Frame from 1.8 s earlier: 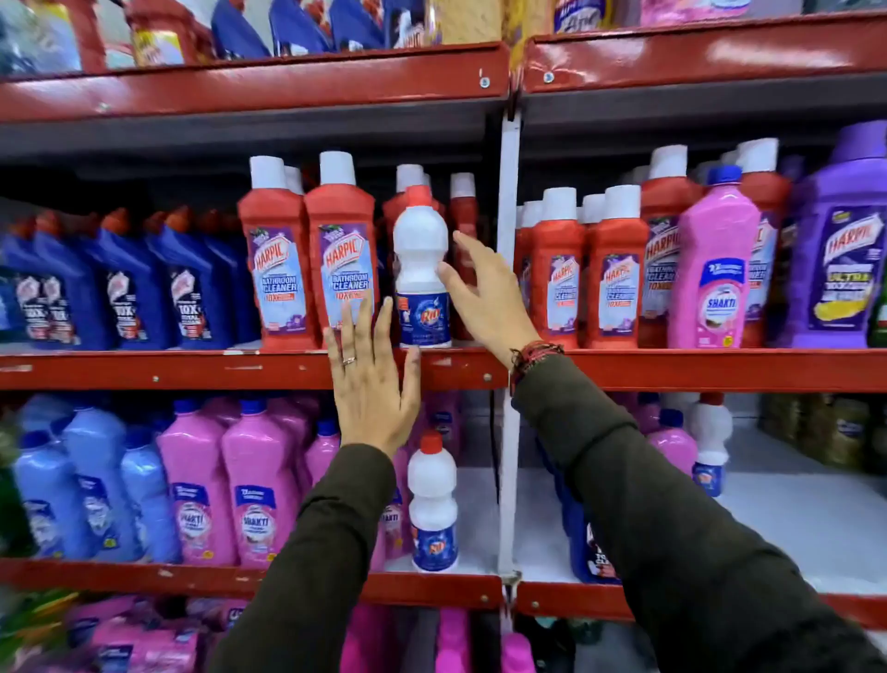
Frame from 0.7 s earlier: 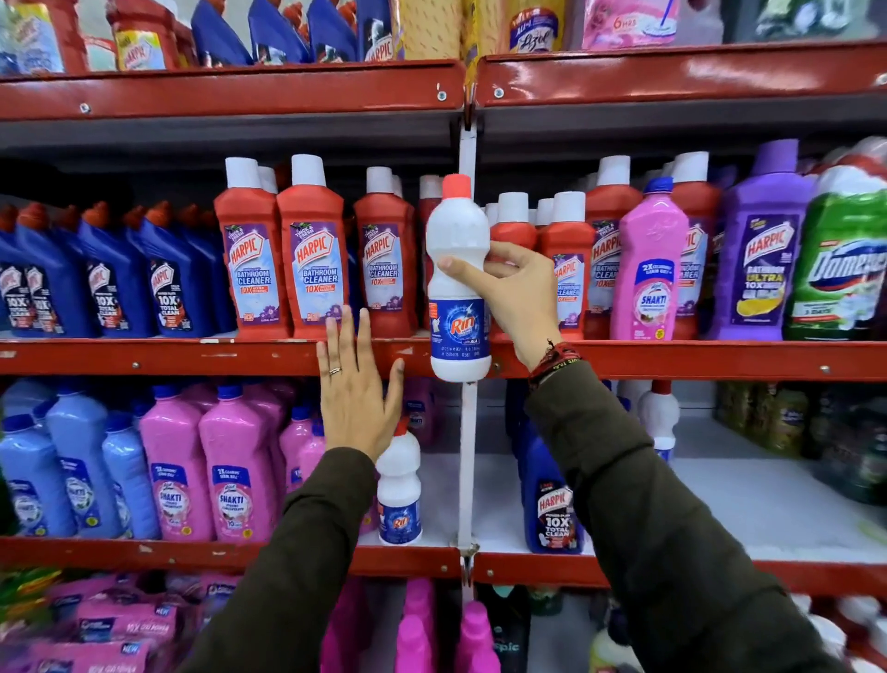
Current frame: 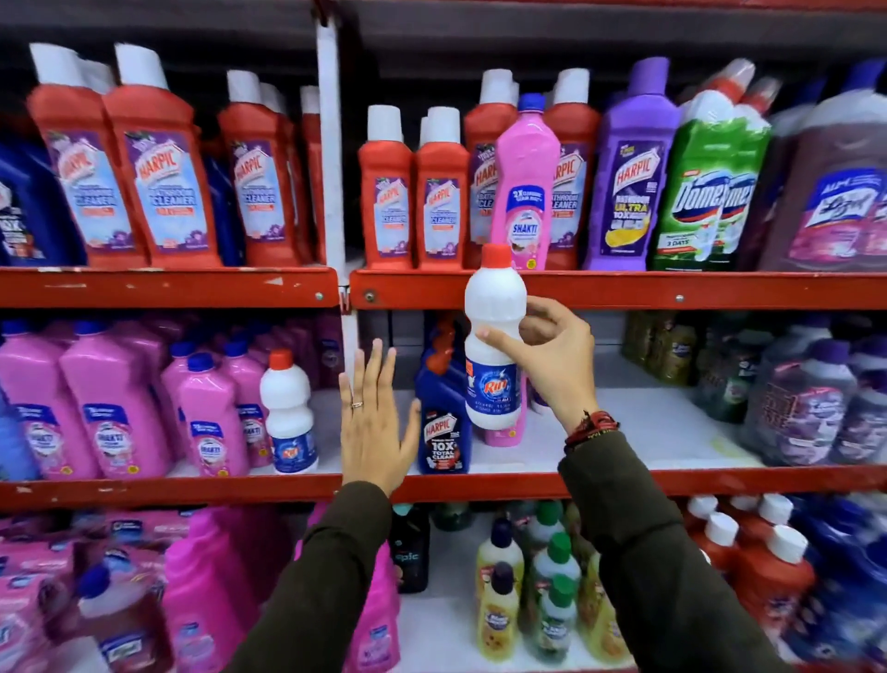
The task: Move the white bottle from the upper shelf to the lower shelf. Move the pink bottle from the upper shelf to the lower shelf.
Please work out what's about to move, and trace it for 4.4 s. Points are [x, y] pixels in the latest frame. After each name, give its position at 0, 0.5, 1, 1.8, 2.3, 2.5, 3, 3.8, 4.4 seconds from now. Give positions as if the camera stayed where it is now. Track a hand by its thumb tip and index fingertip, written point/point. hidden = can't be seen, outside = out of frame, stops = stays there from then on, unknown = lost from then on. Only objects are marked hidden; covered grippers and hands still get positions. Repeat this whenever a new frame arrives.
white bottle with red cap: [495, 340] [574, 393] [575, 384] [566, 381] stops
white bottle with red cap: [288, 412] [288, 412] [288, 412] [288, 412] [288, 412] [288, 412] [288, 412] [316, 407] [493, 412]
left hand: [415, 400]/[387, 351] [450, 465]/[401, 434] [452, 468]/[404, 436] [450, 464]/[404, 433] [399, 460]/[375, 415] [353, 459]/[326, 415] [289, 497]/[264, 456] [298, 501]/[264, 462] [427, 481]/[397, 440]
right hand: [485, 335]/[513, 306] [564, 398]/[590, 373] [569, 389]/[587, 369] [567, 399]/[599, 371] [468, 430]/[492, 397] [406, 435]/[425, 396] [268, 412]/[311, 374] [306, 400]/[331, 364] [492, 406]/[507, 374]

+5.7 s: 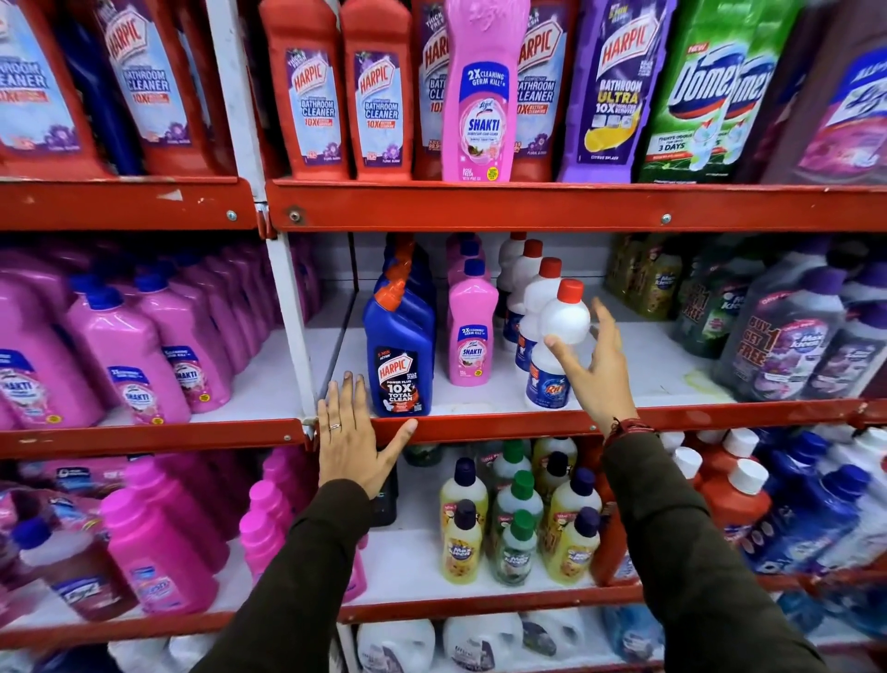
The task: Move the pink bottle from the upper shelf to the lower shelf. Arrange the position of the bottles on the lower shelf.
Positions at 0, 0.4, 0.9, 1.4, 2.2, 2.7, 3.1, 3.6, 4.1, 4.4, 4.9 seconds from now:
pink Shakti bottle with blue cap: [482, 80] [482, 80] [482, 80] [491, 65] [485, 187] [483, 314] [475, 347] stops
left hand: [411, 422]/[356, 378] [409, 338]/[362, 279] [402, 207]/[343, 133] [401, 211]/[333, 138] [380, 258]/[329, 195] [387, 378]/[350, 325] [399, 422]/[363, 388] [398, 426]/[363, 391] [389, 381]/[366, 356] [369, 354]/[381, 349] [382, 361]/[374, 344]
right hand: [551, 337]/[590, 302] [528, 290]/[562, 239] [498, 119]/[533, 84] [483, 87]/[509, 65] [483, 208]/[497, 179] [485, 336]/[497, 312] [480, 372]/[490, 348] [486, 372]/[491, 344] [469, 404]/[474, 378] [425, 373]/[436, 356] [433, 365]/[429, 350]

